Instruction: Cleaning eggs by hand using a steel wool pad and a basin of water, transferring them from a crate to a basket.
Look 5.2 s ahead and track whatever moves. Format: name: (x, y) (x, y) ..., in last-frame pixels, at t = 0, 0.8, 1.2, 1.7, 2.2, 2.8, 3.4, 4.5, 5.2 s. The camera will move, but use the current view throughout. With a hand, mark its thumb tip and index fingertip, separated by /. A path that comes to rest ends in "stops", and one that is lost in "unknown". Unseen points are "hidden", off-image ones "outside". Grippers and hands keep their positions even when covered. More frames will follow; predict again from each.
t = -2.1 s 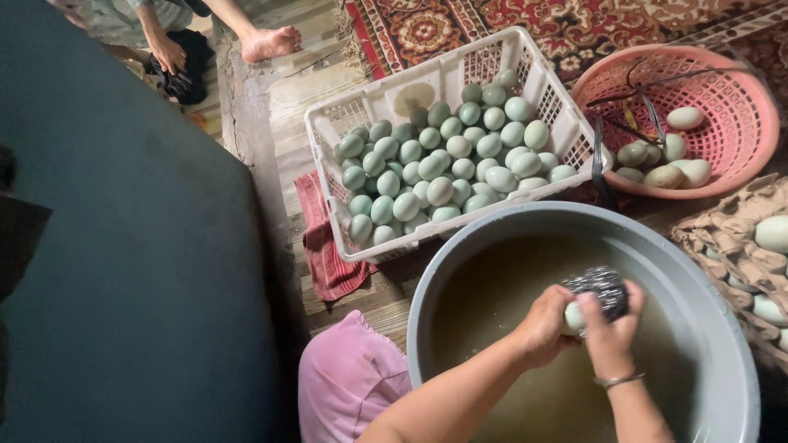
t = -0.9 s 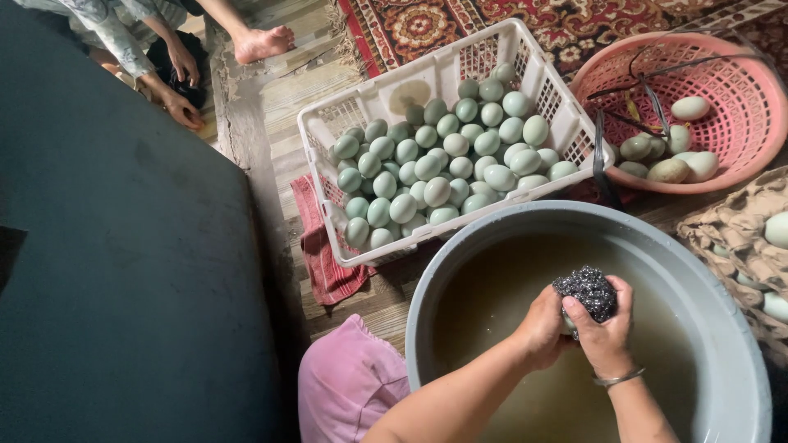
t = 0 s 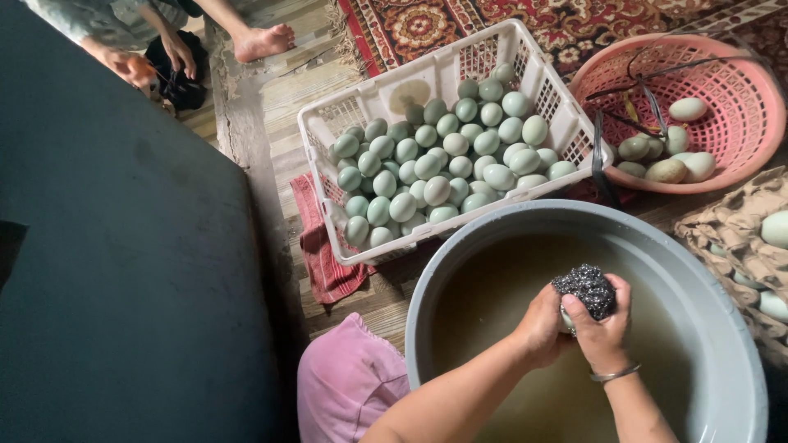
steel wool pad: (586, 289) (608, 277) (602, 286) (586, 281) (604, 282) (574, 289) (595, 280) (580, 280) (568, 289)
pale green egg: (568, 316) (572, 316) (557, 291) (566, 314) (565, 293) (560, 296) (554, 298) (556, 314) (560, 315)
left hand: (567, 290)/(580, 292) (568, 288)/(574, 300) (544, 270)/(561, 283) (565, 291)/(573, 298) (553, 273)/(568, 284) (553, 285)/(564, 288) (559, 285)/(565, 291) (561, 285)/(563, 301) (569, 273)/(578, 297)
right hand: (569, 300)/(602, 278) (579, 278)/(615, 272) (585, 289)/(627, 280) (574, 284)/(603, 276) (591, 271)/(616, 270) (564, 288)/(606, 280) (585, 280)/(623, 275) (569, 281)/(586, 275) (550, 294)/(595, 284)

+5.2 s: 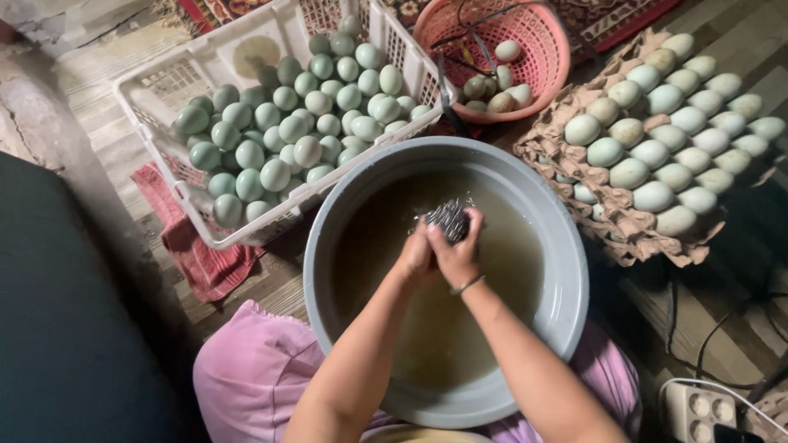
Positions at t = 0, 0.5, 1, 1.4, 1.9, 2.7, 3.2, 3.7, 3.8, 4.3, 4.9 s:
steel wool pad: (447, 220) (466, 208) (475, 223) (481, 235) (472, 234) hidden hidden (457, 265) (455, 250) (460, 267) (459, 252)
pale green egg: (442, 242) (445, 243) hidden hidden hidden (228, 157) stops
pale green egg: hidden hidden hidden hidden hidden hidden hidden (412, 258) (412, 252) (426, 262) (435, 288)
left hand: (444, 203)/(457, 225) (446, 223)/(451, 231) (444, 258)/(442, 238) (417, 196)/(408, 173) (234, 158)/(210, 140) (372, 238)/(371, 226) (381, 305)/(377, 296) (416, 244)/(419, 251) (411, 236)/(420, 240) (416, 246)/(432, 250) (422, 273)/(433, 265)
right hand: (433, 228)/(467, 210) (448, 212)/(471, 205) (469, 241)/(486, 211) (474, 247)/(475, 216) (459, 250)/(468, 231) (449, 278)/(456, 278) (421, 312)/(432, 300) (450, 281)/(450, 268) (453, 256)/(451, 239) (451, 270)/(478, 247) (439, 254)/(460, 237)

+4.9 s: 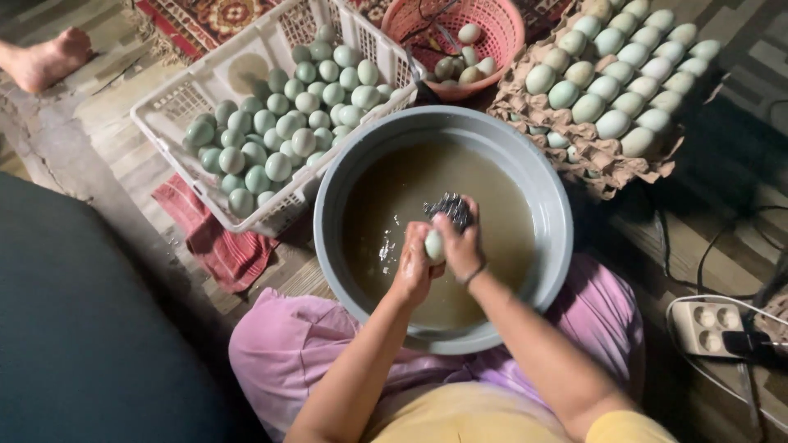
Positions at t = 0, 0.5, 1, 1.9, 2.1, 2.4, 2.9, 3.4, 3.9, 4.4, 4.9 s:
steel wool pad: (452, 212) (443, 219) (448, 211) (433, 203) (424, 213) (441, 200) (450, 204) (418, 226) (426, 210) (427, 214) (446, 218)
pale green egg: (433, 245) (421, 237) (411, 233) (426, 241) (425, 238) (424, 233) (413, 230) (418, 237) (423, 243) (421, 237) (420, 231)
left hand: (419, 232)/(429, 226) (403, 218)/(427, 226) (396, 218)/(419, 227) (406, 224)/(419, 230) (400, 233)/(408, 228) (406, 216)/(422, 216) (390, 215)/(415, 224) (398, 223)/(423, 229) (406, 223)/(419, 231) (406, 227)/(422, 223) (402, 211)/(423, 219)
right hand: (433, 216)/(451, 199) (433, 240)/(447, 203) (444, 222)/(452, 201) (420, 213)/(440, 196) (414, 221)/(437, 201) (428, 207)/(448, 182) (433, 210)/(445, 194) (412, 222)/(430, 201) (416, 217)/(433, 197) (417, 223)/(436, 201) (437, 231)/(446, 196)

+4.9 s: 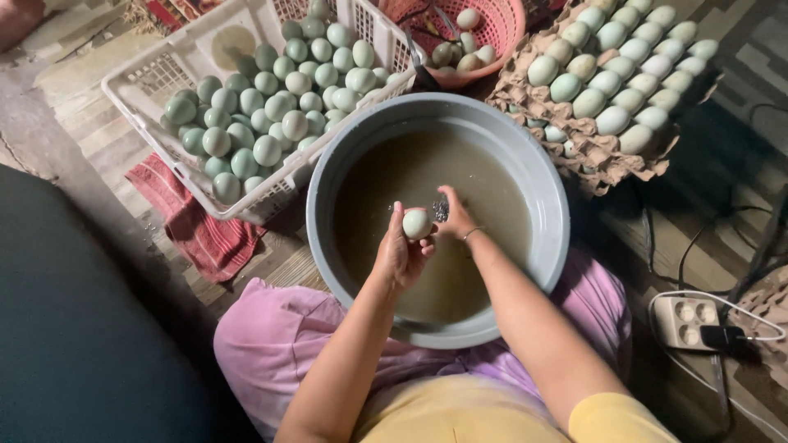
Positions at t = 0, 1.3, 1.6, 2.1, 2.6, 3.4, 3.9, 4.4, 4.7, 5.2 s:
steel wool pad: (440, 210) (434, 198) (434, 193) (451, 188) (451, 214) (446, 215) (439, 206) (430, 195) stops
left hand: (398, 202)/(420, 210) (406, 213)/(416, 214) (406, 210)/(416, 213) (412, 209)/(434, 218) (408, 203)/(440, 217) (410, 201)/(434, 213) (410, 205)/(432, 202) (404, 210)/(429, 222) (406, 209)/(408, 205) (410, 212)/(418, 207)
right hand: (430, 223)/(440, 188) (420, 204)/(438, 188) (423, 201)/(437, 185) (436, 189)/(451, 182) (445, 225)/(454, 187) (435, 215)/(453, 195) (433, 224)/(447, 200) (416, 203)/(434, 183) stops

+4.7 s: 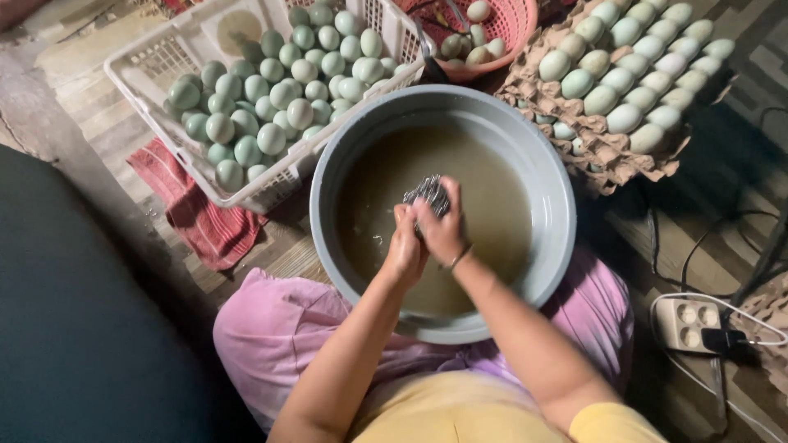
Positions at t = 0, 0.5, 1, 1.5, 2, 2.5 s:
steel wool pad: (428, 197) (428, 201) (447, 198) (434, 203) (441, 194) hidden
left hand: (408, 210)/(409, 206) (411, 213)/(420, 208) (410, 207)/(432, 198) (403, 207)/(414, 216) (418, 216)/(422, 222) (424, 262)/(420, 263)
right hand: (418, 204)/(438, 185) (418, 208)/(436, 184) (433, 214)/(452, 178) (420, 207)/(440, 191) (429, 201)/(446, 183) (440, 268)/(462, 249)

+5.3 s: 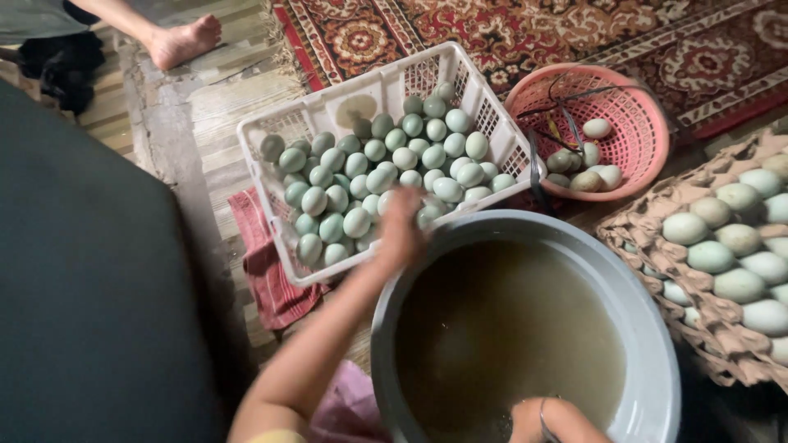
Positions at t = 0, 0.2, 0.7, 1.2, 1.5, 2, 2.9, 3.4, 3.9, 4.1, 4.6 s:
steel wool pad: hidden (510, 415) (524, 332) (527, 310) (513, 315) (504, 320) (510, 325) (524, 307) (515, 303) (502, 313) (518, 310)
stained pale egg: hidden hidden (495, 337) (478, 316) (496, 341) hidden hidden (491, 333) stops
left hand: (434, 220)/(427, 196) (494, 314)/(502, 301) (489, 313)/(500, 320) (469, 294)/(488, 302) (512, 325)/(510, 311) (492, 324)/(503, 333) (498, 321)/(499, 335) (485, 303)/(489, 321) (488, 312)/(499, 325) (484, 314)/(507, 313) (489, 315)/(498, 325)
right hand: outside outside/(514, 428) (515, 327)/(526, 307) (510, 317)/(530, 300) (498, 315)/(525, 304) (488, 327)/(522, 313) (490, 327)/(524, 314) (496, 327)/(539, 288) (506, 306)/(525, 301) (505, 306)/(525, 299) (504, 313)/(530, 301)

